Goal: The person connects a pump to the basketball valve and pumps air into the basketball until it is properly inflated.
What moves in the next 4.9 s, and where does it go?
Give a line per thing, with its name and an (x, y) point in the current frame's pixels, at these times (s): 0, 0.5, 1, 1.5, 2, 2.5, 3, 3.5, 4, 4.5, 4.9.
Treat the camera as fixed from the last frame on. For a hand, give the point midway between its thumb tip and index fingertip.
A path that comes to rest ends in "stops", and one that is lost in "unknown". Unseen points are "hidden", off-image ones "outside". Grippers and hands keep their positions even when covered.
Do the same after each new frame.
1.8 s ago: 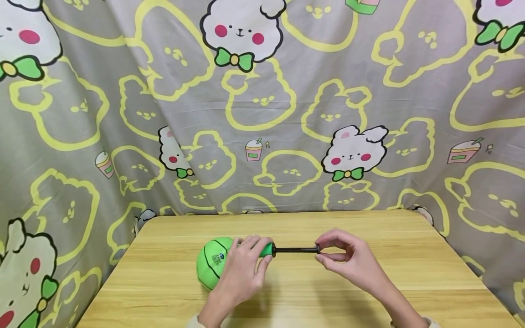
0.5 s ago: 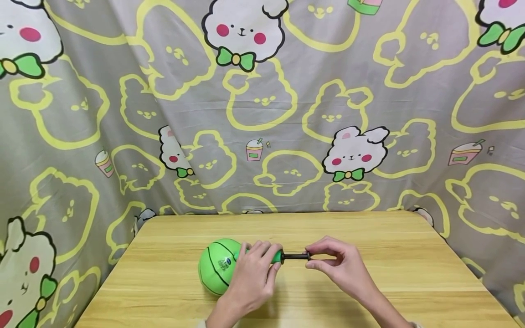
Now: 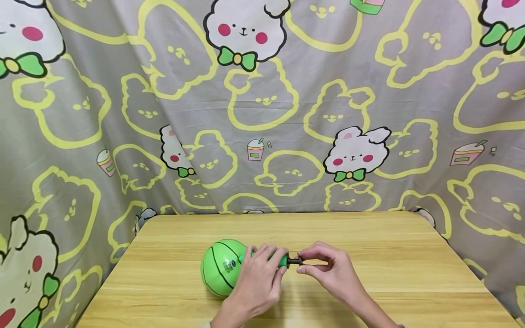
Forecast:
green and black hand pump: (284, 261) (278, 254) (271, 247) (272, 248) (279, 255) (286, 261) (279, 255) (272, 248) (274, 250) (280, 257) (285, 262)
left hand: (289, 262) (282, 256) (273, 249) (274, 250) (283, 256) (290, 263) (282, 257) (274, 250) (277, 252) (284, 258) (290, 263)
right hand: (299, 265) (307, 260) (325, 251) (325, 251) (310, 258) (299, 266) (308, 261) (325, 254) (320, 254) (308, 260) (300, 266)

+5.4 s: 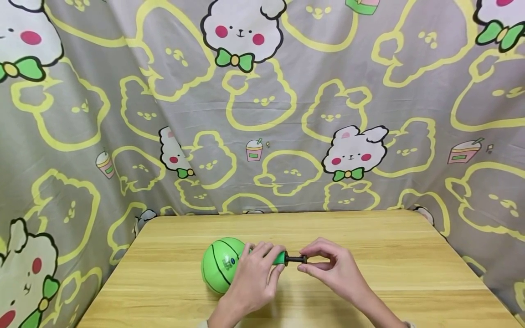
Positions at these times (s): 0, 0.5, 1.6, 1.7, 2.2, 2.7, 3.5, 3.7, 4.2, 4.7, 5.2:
green and black hand pump: (282, 258) (271, 248) (280, 258) (282, 260) (284, 260) (277, 254) (274, 251) (277, 254) (285, 262) (283, 259) (272, 249)
left hand: (286, 260) (274, 250) (285, 259) (288, 260) (289, 262) (280, 255) (278, 252) (281, 255) (289, 262) (287, 260) (275, 251)
right hand: (301, 263) (319, 254) (301, 262) (299, 264) (298, 265) (313, 259) (320, 255) (313, 257) (299, 265) (301, 265) (322, 255)

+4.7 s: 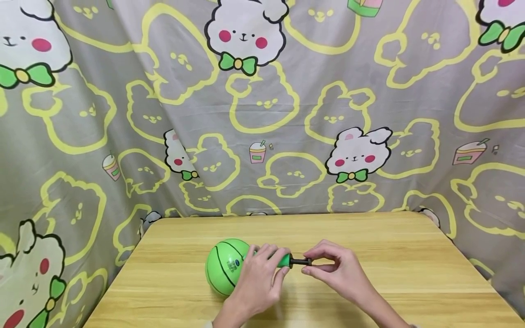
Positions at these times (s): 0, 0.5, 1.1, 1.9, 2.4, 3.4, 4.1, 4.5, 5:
green and black hand pump: (286, 261) (275, 251) (279, 253) (289, 263) (284, 259) (279, 253) (287, 262) (288, 263) (277, 252)
left hand: (290, 261) (278, 252) (282, 254) (294, 264) (289, 260) (282, 254) (292, 263) (293, 263) (280, 253)
right hand: (305, 266) (325, 256) (324, 256) (302, 268) (308, 265) (326, 256) (305, 266) (305, 268) (326, 257)

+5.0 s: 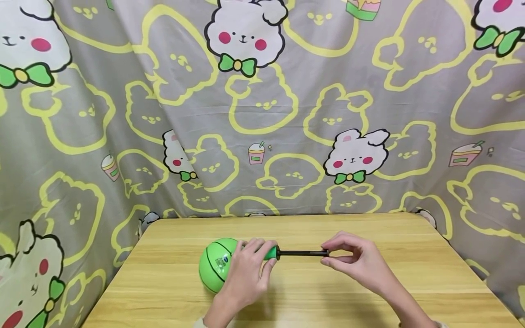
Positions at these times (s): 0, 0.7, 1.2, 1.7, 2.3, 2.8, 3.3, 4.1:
green and black hand pump: (276, 252) (279, 254) (286, 262) (285, 261) (276, 253) (279, 255) (285, 261) (283, 258)
left hand: (278, 253) (282, 256) (291, 264) (290, 263) (279, 254) (283, 256) (290, 263) (286, 259)
right hand: (324, 257) (320, 259) (304, 267) (305, 268) (330, 258) (322, 259) (306, 266) (313, 264)

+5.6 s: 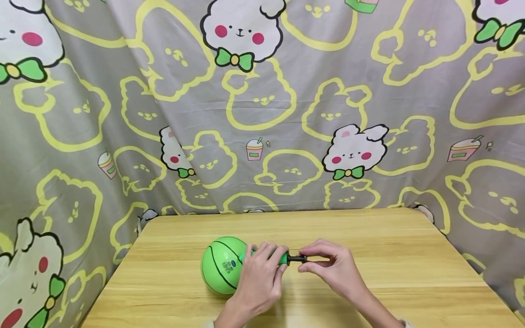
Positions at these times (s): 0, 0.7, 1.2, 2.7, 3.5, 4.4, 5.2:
green and black hand pump: (284, 259) (280, 254) (274, 249) (283, 257) (275, 249) (285, 261) (275, 250)
left hand: (289, 259) (284, 256) (277, 250) (289, 259) (278, 251) (290, 261) (277, 251)
right hand: (302, 262) (312, 260) (327, 254) (306, 264) (324, 253) (298, 265) (328, 255)

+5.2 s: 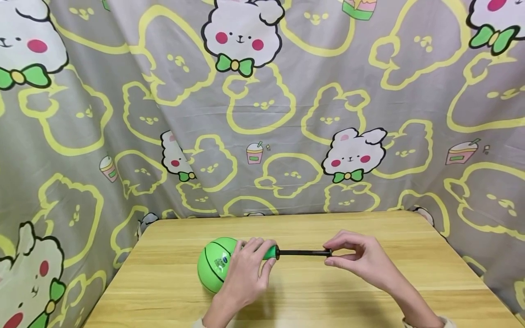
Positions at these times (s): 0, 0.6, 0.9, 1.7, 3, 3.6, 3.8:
green and black hand pump: (275, 252) (278, 255) (282, 258) (281, 257) (281, 257) (286, 262) (285, 260)
left hand: (277, 253) (281, 256) (286, 259) (285, 259) (285, 259) (292, 264) (290, 262)
right hand: (328, 257) (319, 257) (307, 262) (311, 263) (309, 261) (300, 265) (304, 265)

